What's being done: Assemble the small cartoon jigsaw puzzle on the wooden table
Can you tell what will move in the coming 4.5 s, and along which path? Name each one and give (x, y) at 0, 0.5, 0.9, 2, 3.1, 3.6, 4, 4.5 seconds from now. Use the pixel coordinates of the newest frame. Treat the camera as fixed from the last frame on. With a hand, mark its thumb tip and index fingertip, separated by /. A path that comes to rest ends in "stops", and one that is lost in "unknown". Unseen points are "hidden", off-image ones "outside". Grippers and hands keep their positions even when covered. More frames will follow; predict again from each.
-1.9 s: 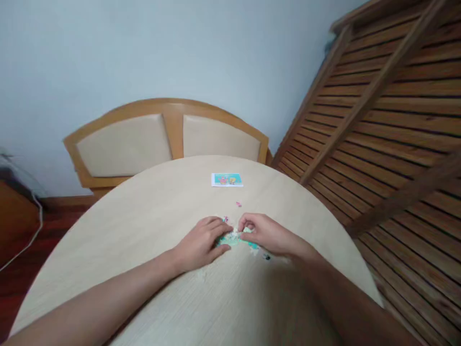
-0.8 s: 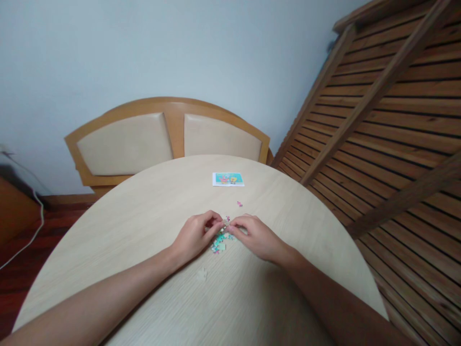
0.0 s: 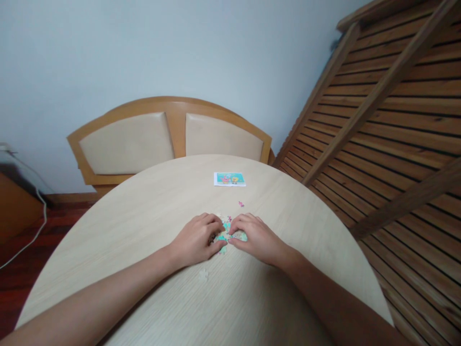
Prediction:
bunch of small jigsaw pieces: (225, 236) (226, 234) (227, 237) (227, 237) (235, 236) stops
left hand: (224, 242)/(225, 234) (222, 240)/(225, 235) (223, 240)/(228, 237) (223, 239)/(222, 239) (232, 246)/(236, 240) (233, 256)/(240, 243) (229, 242)/(232, 234) (231, 247)/(235, 240)
right hand: (231, 240)/(230, 236) (233, 224)/(233, 228) (232, 237)/(225, 231) (230, 240)/(229, 236) (246, 245)/(241, 241) (248, 248)/(246, 232) (249, 249)/(244, 241) (243, 249)/(242, 238)

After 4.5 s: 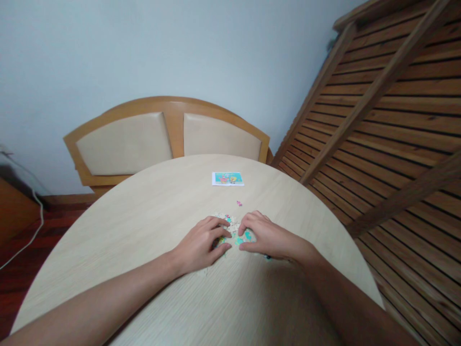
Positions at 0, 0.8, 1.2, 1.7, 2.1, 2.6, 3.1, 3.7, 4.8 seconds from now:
bunch of small jigsaw pieces: (234, 235) (231, 233) (225, 236) (231, 230) (222, 228) (227, 230) (208, 229) (196, 215) (170, 208)
left hand: (229, 246)/(233, 240) (228, 240)/(228, 244) (210, 257)/(217, 230) (221, 237)/(226, 217) (213, 217)/(214, 204) (225, 250)/(225, 215) (203, 205)/(212, 198) (194, 197)/(192, 191) (204, 209)/(209, 201)
right hand: (241, 249)/(240, 238) (232, 239)/(233, 238) (256, 226)/(251, 218) (242, 257)/(248, 211) (214, 236)/(213, 207) (281, 247)/(281, 224) (197, 253)/(208, 208) (207, 198)/(205, 195) (305, 226)/(308, 219)

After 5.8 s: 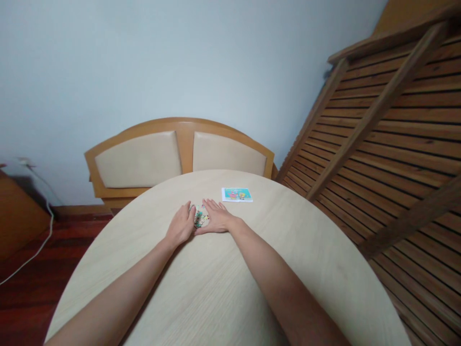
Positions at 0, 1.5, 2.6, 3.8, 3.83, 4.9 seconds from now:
bunch of small jigsaw pieces: (200, 218) (193, 219) (197, 217) (235, 241) (234, 241) (237, 243)
left hand: (194, 207)/(192, 203) (231, 242)/(232, 225) (207, 217)/(196, 206) (225, 244)/(228, 222) (224, 246)/(227, 223) (229, 240)/(232, 240)
right hand: (195, 235)/(201, 200) (244, 240)/(245, 220) (244, 240)/(245, 220) (243, 243)/(233, 226) (242, 245)/(233, 227) (243, 241)/(238, 241)

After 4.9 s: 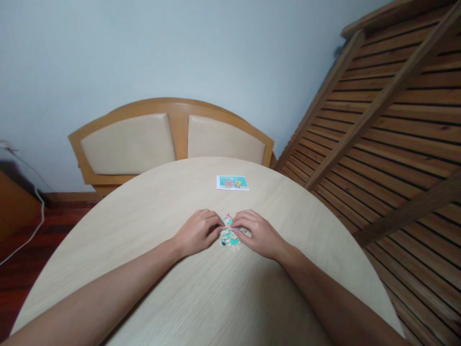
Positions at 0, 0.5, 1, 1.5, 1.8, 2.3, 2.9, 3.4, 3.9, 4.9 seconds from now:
left hand: (221, 229)/(224, 230) (218, 220)/(220, 220) (210, 215)/(212, 217) (210, 215)/(212, 217) (216, 218)/(220, 219) (223, 227)/(230, 228) (225, 229)/(228, 231) (225, 229)/(227, 231) (222, 222)/(223, 227) (214, 215)/(216, 215)
right hand: (235, 231)/(231, 231) (235, 224)/(232, 226) (252, 211)/(246, 210) (255, 213)/(250, 213) (241, 219)/(234, 216) (242, 220)/(237, 221) (247, 213)/(242, 215) (237, 225)/(229, 220) (239, 222)/(238, 224) (237, 219)/(231, 217)

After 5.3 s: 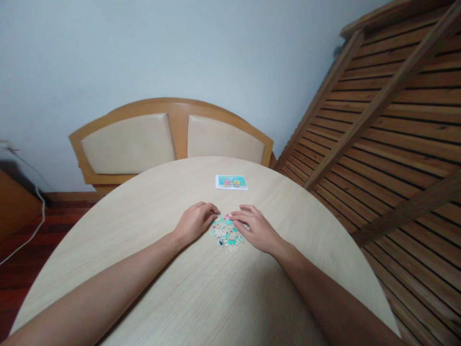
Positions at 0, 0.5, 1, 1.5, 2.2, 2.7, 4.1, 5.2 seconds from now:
left hand: (216, 216)/(218, 215) (215, 229)/(220, 222) (217, 223)/(218, 223) (214, 220)/(215, 222) (224, 237)/(225, 231) (222, 233)/(223, 234) (215, 220)/(219, 217) (222, 232)/(226, 232)
right hand: (235, 222)/(227, 219) (235, 220)/(227, 220) (233, 229)/(227, 215) (233, 232)/(227, 228) (233, 231)/(230, 232) (248, 215)/(245, 215) (243, 224)/(239, 221) (250, 217)/(248, 218)

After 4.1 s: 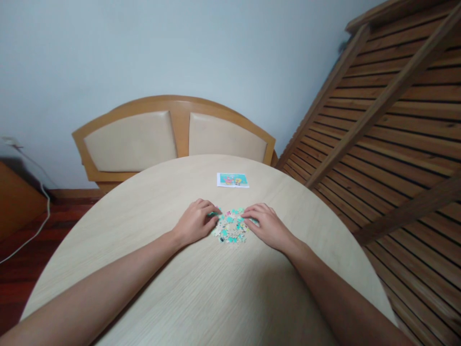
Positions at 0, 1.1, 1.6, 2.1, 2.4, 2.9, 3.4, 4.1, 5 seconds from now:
left hand: (217, 217)/(221, 214) (223, 229)/(227, 229) (221, 219)/(224, 221) (214, 212)/(216, 213) (223, 221)/(229, 218) (224, 227)/(226, 229) (224, 226)/(230, 224) stops
right hand: (244, 221)/(241, 219) (251, 214)/(249, 215) (257, 215)/(254, 216) (244, 229)/(239, 225) (244, 228)/(243, 226) (245, 223)/(241, 225) (246, 224)/(247, 227) (238, 227)/(230, 222) (240, 227)/(232, 222)

